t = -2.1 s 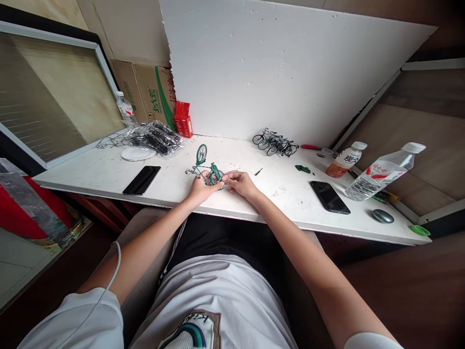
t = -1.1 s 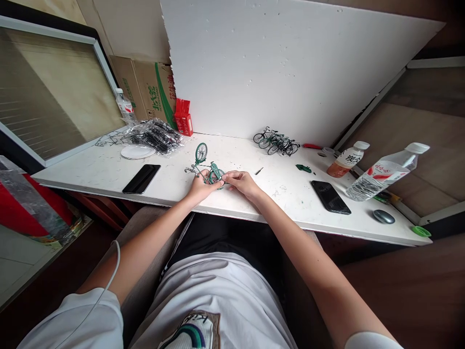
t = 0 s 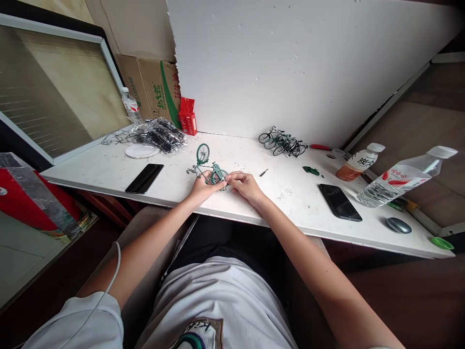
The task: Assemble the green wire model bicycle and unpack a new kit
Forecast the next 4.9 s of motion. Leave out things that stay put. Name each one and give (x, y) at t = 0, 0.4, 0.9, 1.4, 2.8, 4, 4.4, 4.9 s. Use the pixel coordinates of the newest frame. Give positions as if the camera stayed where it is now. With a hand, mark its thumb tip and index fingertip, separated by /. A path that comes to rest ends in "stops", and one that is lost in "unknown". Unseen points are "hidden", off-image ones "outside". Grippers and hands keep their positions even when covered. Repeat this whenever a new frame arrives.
small black screwdriver: (264, 173) (264, 173) (264, 173) (264, 173) (261, 174) (238, 173) (236, 174) (234, 175)
right hand: (225, 177)/(225, 181) (225, 178)/(224, 180) (225, 178)/(224, 181) (225, 179)/(224, 182) (265, 178)/(257, 176) (233, 173)/(234, 171) (234, 172)/(233, 172) (232, 174)/(232, 175)

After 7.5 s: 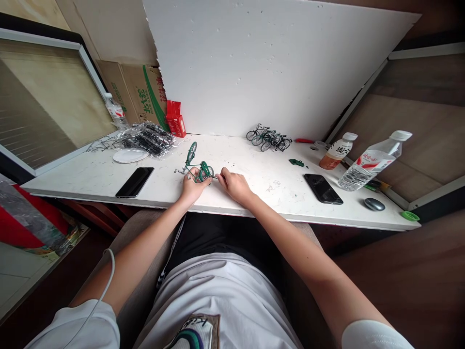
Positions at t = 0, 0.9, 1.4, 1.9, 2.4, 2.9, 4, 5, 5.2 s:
small black screwdriver: (217, 176) (217, 176) (214, 174) (215, 172) (214, 168) (213, 172) (237, 170) (242, 176) (243, 177)
right hand: (217, 176)/(221, 178) (215, 177)/(220, 176) (217, 178)/(216, 178) (215, 168)/(208, 182) (214, 174)/(217, 176) (213, 171)/(209, 182) (234, 172)/(233, 172) (221, 161)/(217, 164) (203, 186)/(206, 172)

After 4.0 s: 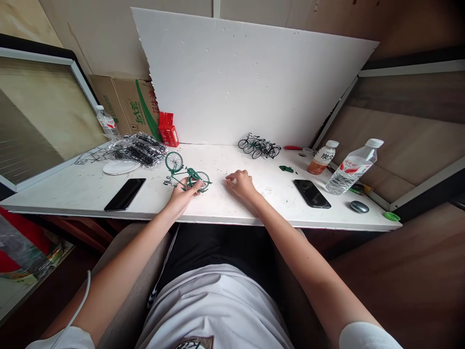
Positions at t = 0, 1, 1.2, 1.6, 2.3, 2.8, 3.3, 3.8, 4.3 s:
green model bicycle: (186, 174) (193, 179) (193, 177) (198, 174) (209, 179) (197, 178) (166, 170) (167, 172) (170, 172)
small black screwdriver: (229, 178) (236, 183) stops
small green plastic bicycle accessory: (286, 169) (286, 169) (286, 169) (286, 169) (286, 169) (286, 169) (283, 168) (278, 168) (254, 166)
left hand: (202, 181)/(198, 180) (204, 181)/(202, 181) (202, 180)/(201, 184) (204, 182)/(204, 186) (203, 185)/(193, 173) (194, 177)/(191, 175) (162, 169)/(157, 169) (164, 173)/(160, 173) (167, 173)/(148, 167)
right hand: (226, 180)/(226, 180) (212, 171)/(208, 173) (195, 195)/(198, 182) (206, 188)/(203, 187) (221, 175)/(222, 176) (242, 157)/(242, 157) (279, 167)/(284, 163) (280, 170)/(277, 168) (256, 168)/(251, 166)

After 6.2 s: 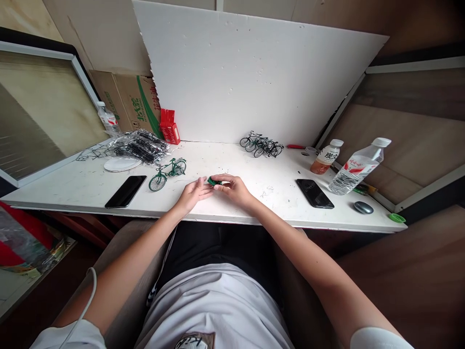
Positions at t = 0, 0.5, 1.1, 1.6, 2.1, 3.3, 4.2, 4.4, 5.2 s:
left hand: (205, 178)/(209, 178) (212, 189)/(214, 182) (214, 191)/(214, 183) (215, 192)/(216, 188) (214, 189)/(213, 181) (209, 184)/(207, 181) stops
right hand: (213, 187)/(209, 180) (212, 192)/(209, 171) (211, 192)/(208, 178) (212, 194)/(206, 180) (215, 185)/(213, 178) (214, 172)/(211, 173) (203, 172)/(201, 174) (208, 168)/(206, 170) (208, 179)/(209, 182)

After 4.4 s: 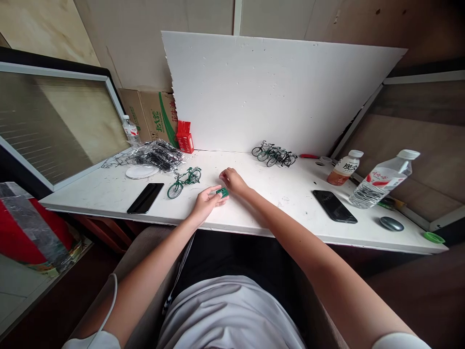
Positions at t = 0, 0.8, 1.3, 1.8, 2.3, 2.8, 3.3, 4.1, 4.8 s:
small black screwdriver: (256, 197) (256, 197) (256, 197) (256, 197) (256, 197) (256, 197) (256, 197) (233, 186) (233, 188)
right hand: (222, 177)/(220, 179) (224, 188)/(224, 191) (223, 189)/(222, 192) (223, 190)/(222, 193) (224, 189)/(222, 192) (222, 191)/(222, 191) (245, 187)/(250, 189) (234, 182)/(231, 185) (232, 184)/(230, 186)

